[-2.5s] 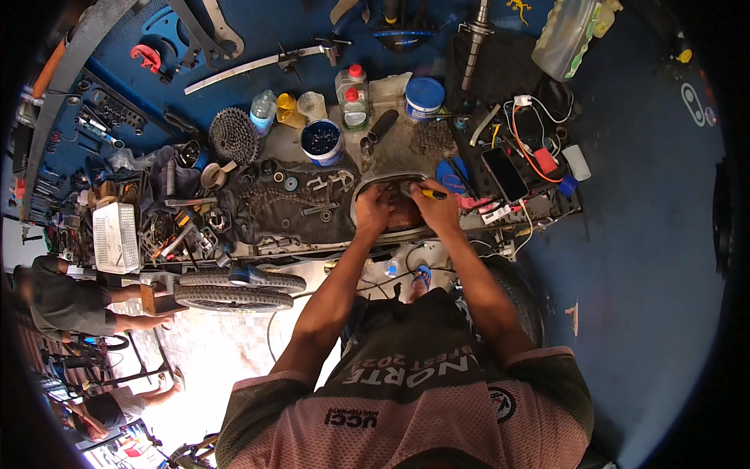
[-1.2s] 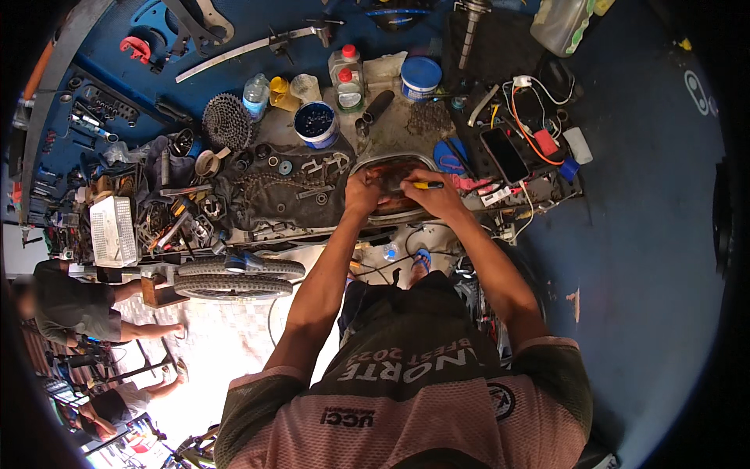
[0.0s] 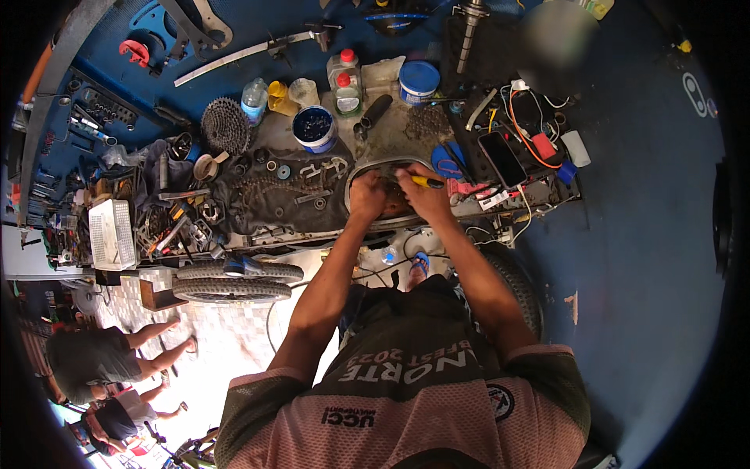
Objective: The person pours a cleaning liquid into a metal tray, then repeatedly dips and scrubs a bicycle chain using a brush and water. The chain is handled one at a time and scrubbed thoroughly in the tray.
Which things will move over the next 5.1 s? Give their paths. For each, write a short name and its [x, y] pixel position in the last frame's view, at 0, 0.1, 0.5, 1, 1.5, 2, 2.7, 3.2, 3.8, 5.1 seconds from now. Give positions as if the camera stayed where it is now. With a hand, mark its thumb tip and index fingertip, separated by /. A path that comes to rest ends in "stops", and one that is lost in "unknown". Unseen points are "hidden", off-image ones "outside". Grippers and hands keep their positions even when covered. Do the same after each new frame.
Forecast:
yellow-handled brush: [417, 179] [425, 178] [420, 180] [421, 193] [421, 183] [417, 195] [415, 185] [423, 183] [415, 192] [425, 181]
right hand: [401, 175]/[407, 180] [409, 175]/[415, 180] [402, 175]/[406, 181] [412, 196]/[419, 179] [407, 179]/[408, 182] [402, 200]/[403, 189] [398, 184]/[401, 178] [407, 177]/[414, 179] [399, 191]/[402, 184] [401, 179]/[404, 177]

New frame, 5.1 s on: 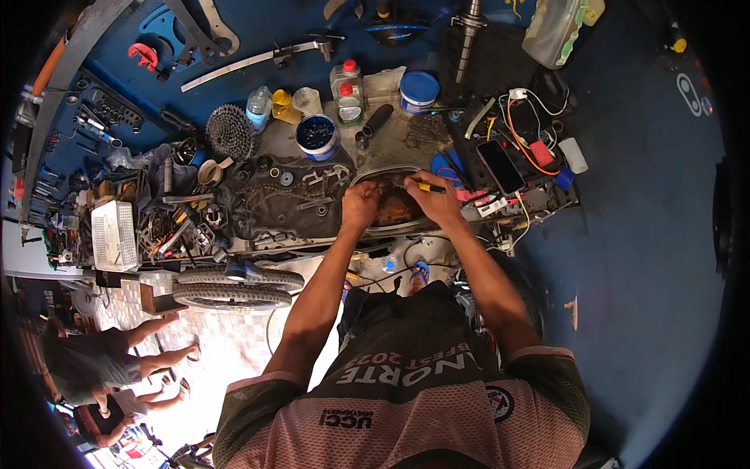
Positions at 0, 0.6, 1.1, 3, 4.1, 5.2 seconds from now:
yellow-handled brush: [422, 185] [425, 182] [419, 199] [417, 207] stops
clear plastic bottle with blue label: hidden hidden hidden [656, 155] [451, 213] [407, 177]
blue bottle cap: hidden hidden hidden hidden [459, 184] [394, 169]
small metal ring part: [379, 191] [381, 185] [374, 190] [312, 217] [304, 228] hidden
left hand: [376, 193]/[378, 193] [377, 185]/[377, 183] [378, 191]/[371, 197] [318, 216]/[313, 215] [231, 200]/[223, 189] [396, 181]/[394, 166]
right hand: [399, 183]/[402, 182] [411, 180]/[416, 180] [431, 204]/[414, 188] [700, 174]/[692, 116] [440, 202]/[439, 169] [404, 195]/[398, 144]

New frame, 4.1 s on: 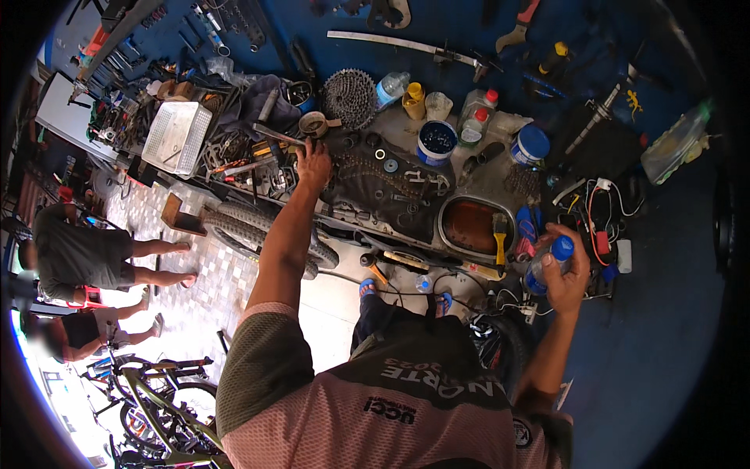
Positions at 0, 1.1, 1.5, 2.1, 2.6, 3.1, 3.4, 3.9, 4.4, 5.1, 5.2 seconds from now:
clear plastic bottle with blue label: [546, 267] [509, 221] [501, 218] [498, 218] [504, 217] [535, 226] [539, 222] [550, 211] [546, 200] [506, 210] [507, 209]
blue bottle cap: [562, 247] [501, 209] [491, 212] [487, 216] [495, 208] [464, 202] [448, 203] [445, 205] [447, 207] [501, 190] [502, 193]
left hand: [326, 160]/[323, 146] [498, 220]/[500, 207] [488, 222]/[487, 210] [495, 202]/[480, 220] [503, 212]/[497, 210] [472, 209]/[455, 204] [457, 211]/[442, 208] [454, 214]/[439, 208] [452, 218]/[442, 206] [506, 203]/[492, 195] [504, 201]/[489, 195]
right hand: [544, 255]/[552, 228] [500, 235]/[514, 190] [498, 234]/[506, 187] [498, 229]/[499, 183] [502, 232]/[507, 185] [514, 233]/[514, 214] [518, 236]/[518, 219] [524, 226]/[522, 216] [515, 218]/[514, 210] [494, 222]/[504, 193] [496, 222]/[507, 190]

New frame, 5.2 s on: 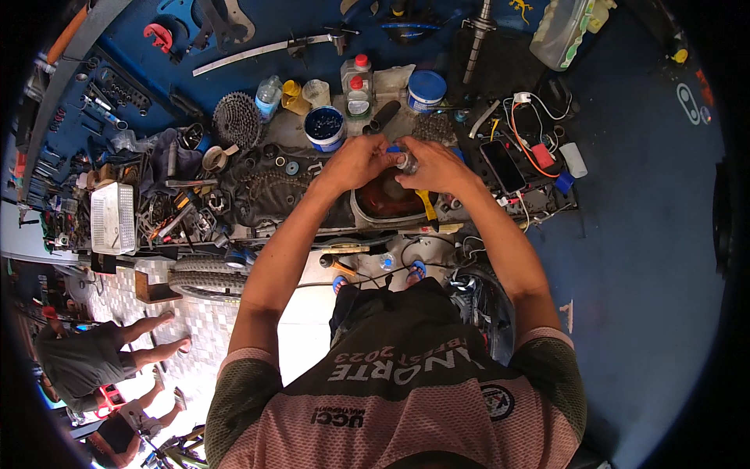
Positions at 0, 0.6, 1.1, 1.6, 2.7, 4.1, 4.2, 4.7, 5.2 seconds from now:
clear plastic bottle with blue label: [409, 163] [412, 165] [411, 167] [403, 169] [405, 172] [425, 79] stops
blue bottle cap: [394, 150] [396, 165] [394, 164] [389, 161] [391, 163] [442, 50] stops
dirty bicycle chain: [277, 183] [277, 183] [277, 183] [277, 183] [277, 183] [277, 183] [277, 183] [295, 184] [287, 175]
left hand: [398, 157]/[382, 157] [398, 156]/[386, 168] [392, 182]/[397, 154] [386, 170]/[390, 161] [389, 169]/[387, 163] [278, 205]/[275, 190] [262, 202]/[259, 187] [287, 194]/[290, 177] [278, 189]/[281, 175]
right hand: [402, 181]/[402, 144] [408, 177]/[403, 129] [403, 189]/[403, 134] [403, 184]/[399, 129] [394, 195]/[392, 132] [423, 56]/[447, 35] [432, 56]/[452, 32] [390, 144]/[392, 121] [438, 183]/[442, 168]

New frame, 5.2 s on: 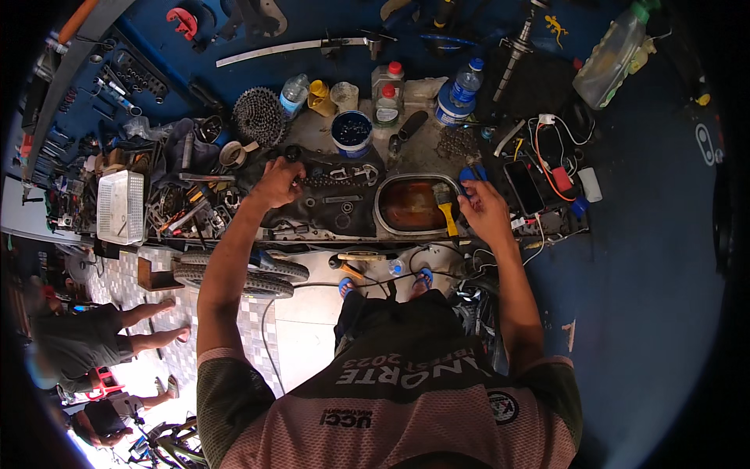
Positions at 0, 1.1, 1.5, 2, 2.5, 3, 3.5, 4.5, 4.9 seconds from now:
dirty bicycle chain: [309, 179] [289, 143] [271, 147] [251, 140] [264, 107] [293, 137] [262, 168] [193, 161] [178, 147]
left hand: [296, 192]/[301, 177] [271, 123]/[272, 117] [263, 131]/[264, 124] [299, 168]/[299, 158] [297, 175]/[298, 166] [256, 160]/[256, 160] [266, 147]/[280, 129] [142, 121]/[158, 117] [214, 128]/[235, 134]
right hand: [462, 199]/[466, 185] [339, 123]/[338, 120] [326, 127]/[329, 117] [213, 76]/[231, 58] outside [252, 57]/[261, 46] [223, 114]/[232, 97] [205, 89]/[214, 95] unknown

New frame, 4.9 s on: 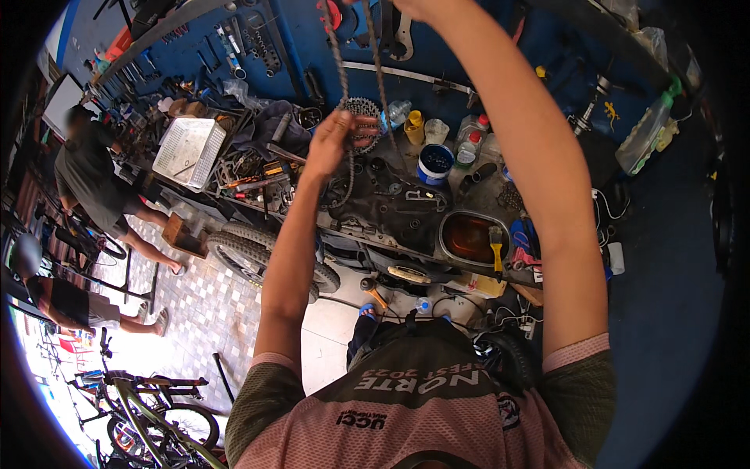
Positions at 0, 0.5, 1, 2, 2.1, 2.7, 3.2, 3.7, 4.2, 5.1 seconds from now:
dirty bicycle chain: [349, 100] [378, 97] [414, 77] [429, 164] [428, 162] [409, 153] [425, 157] [436, 149] [459, 205] [494, 228]
left hand: [344, 110]/[356, 123] [376, 119]/[356, 122] [373, 100]/[374, 96] [431, 136]/[435, 123] [428, 133]/[431, 119] [415, 165]/[418, 159] [419, 165]/[423, 159] [431, 188]/[436, 185] [434, 192]/[436, 185] [484, 240]/[488, 227]

